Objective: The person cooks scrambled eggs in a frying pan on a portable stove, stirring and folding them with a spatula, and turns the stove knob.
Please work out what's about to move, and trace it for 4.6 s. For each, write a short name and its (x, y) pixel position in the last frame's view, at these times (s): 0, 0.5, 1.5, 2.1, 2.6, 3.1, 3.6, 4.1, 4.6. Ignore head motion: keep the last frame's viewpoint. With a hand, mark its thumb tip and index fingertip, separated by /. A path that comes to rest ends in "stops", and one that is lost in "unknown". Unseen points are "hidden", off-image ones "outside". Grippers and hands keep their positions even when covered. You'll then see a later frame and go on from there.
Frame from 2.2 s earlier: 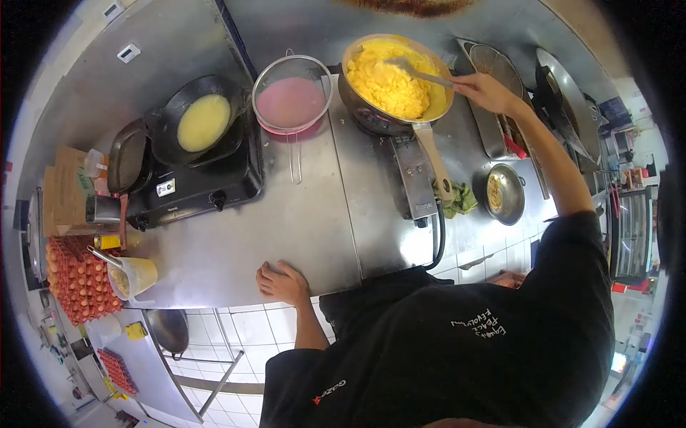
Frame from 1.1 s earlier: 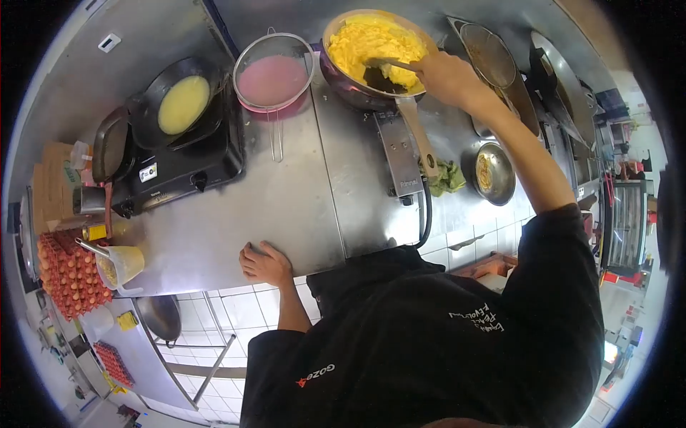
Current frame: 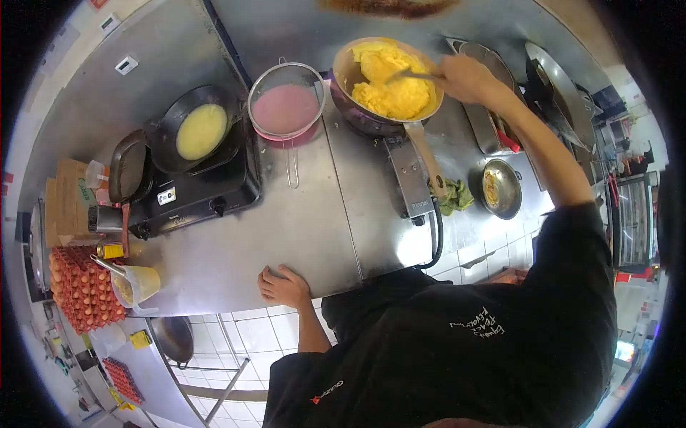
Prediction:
grey spatula: (413, 75) (409, 97) (413, 86) (428, 92) (428, 65) (418, 82) (415, 61) (429, 58) (418, 77)
left hand: (280, 266)/(265, 269) (543, 282)/(557, 252) (372, 252)/(349, 225) (338, 268)/(277, 246) stops
right hand: (441, 81)/(443, 79) (436, 105)/(436, 98) (444, 88)/(438, 81) (456, 94)/(458, 92) (437, 74)/(448, 80) (455, 95)/(445, 85) (433, 67)/(436, 68) (466, 74)/(455, 62) (440, 88)/(435, 87)

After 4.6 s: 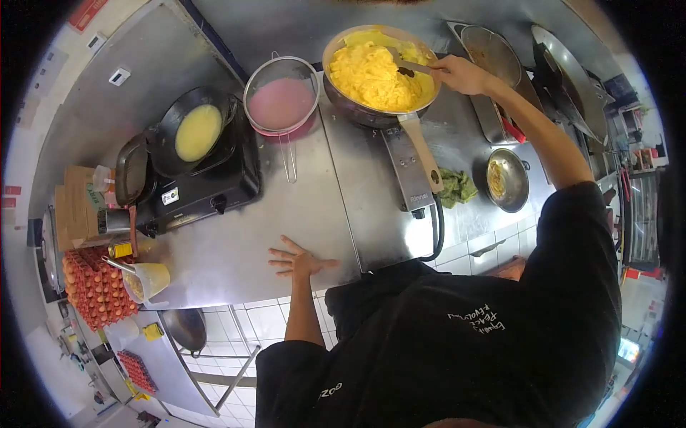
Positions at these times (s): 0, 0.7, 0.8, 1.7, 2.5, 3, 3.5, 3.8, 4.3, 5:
grey spatula: (412, 65) (401, 75) (409, 105) (416, 73) (413, 54) (438, 83) (394, 72) (436, 79) (381, 74) (368, 74)
left hand: (338, 262)/(277, 240) (337, 262)/(277, 239) (338, 261)/(277, 239) (442, 167)/(440, 178) (443, 165)/(440, 177) (406, 221)/(404, 228) (423, 210)/(421, 221) (419, 209)/(408, 220) (428, 216)/(414, 221) (428, 216)/(414, 221)
right hand: (435, 76)/(432, 76) (438, 84)/(422, 74) (439, 106)/(426, 98) (447, 79)/(441, 78) (432, 53)/(432, 52) (464, 84)/(467, 82) (416, 68)/(427, 68) (437, 72)/(430, 60) (410, 77)/(412, 78) (399, 76)/(390, 74)

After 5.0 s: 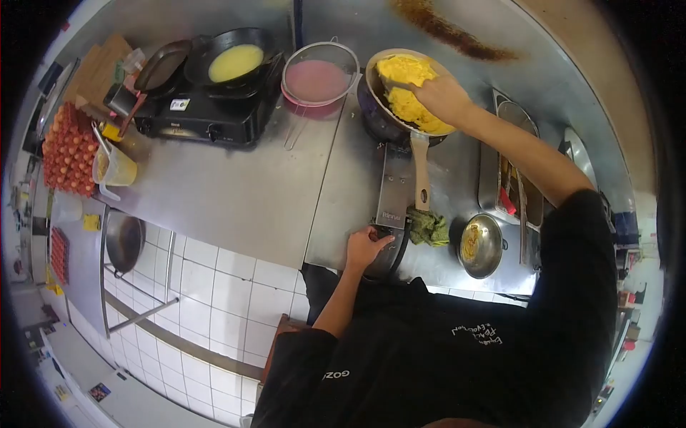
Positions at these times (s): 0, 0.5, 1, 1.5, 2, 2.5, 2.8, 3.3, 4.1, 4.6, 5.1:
grey spatula: (402, 85) (430, 99) (443, 99) (457, 106) (462, 100) (454, 80) (470, 90) (454, 88) (445, 122) (443, 100) (411, 92)
left hand: (393, 238)/(377, 238) (393, 238)/(377, 239) (386, 236)/(379, 237) (380, 233)/(378, 233) (379, 231)/(378, 234) (380, 231)/(379, 237) (379, 233)/(378, 238) (380, 232)/(378, 233) (385, 235)/(379, 235) stops
right hand: (427, 98)/(420, 94) (446, 108)/(449, 106) (466, 110)/(467, 107) (484, 110)/(485, 106) (483, 111)/(481, 104) (473, 100)/(471, 93) (491, 96)/(488, 90) (469, 102)/(472, 101) (467, 142)/(457, 126) (464, 115)/(463, 112) (435, 106)/(425, 100)

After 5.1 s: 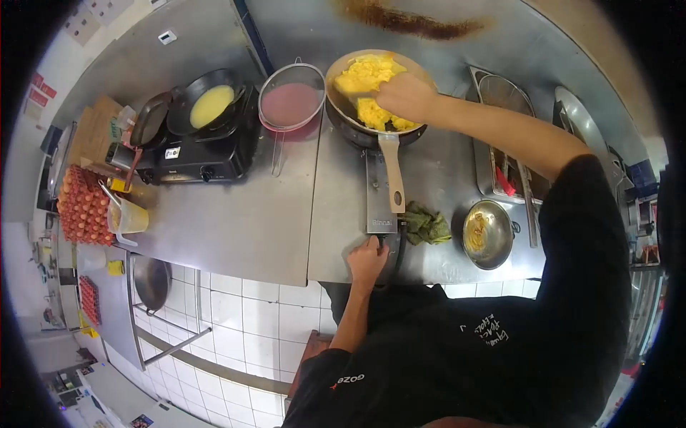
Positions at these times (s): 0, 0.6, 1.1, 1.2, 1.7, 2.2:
grey spatula: (367, 95) (405, 100) (399, 93) (407, 97) (428, 70) (402, 81)
left hand: (384, 244)/(376, 246) (340, 240)/(330, 240) stops
right hand: (394, 102)/(384, 99) (422, 108)/(426, 105) (422, 100)/(418, 96) (440, 104)/(438, 102) (453, 73)/(458, 77) (418, 87)/(414, 88)

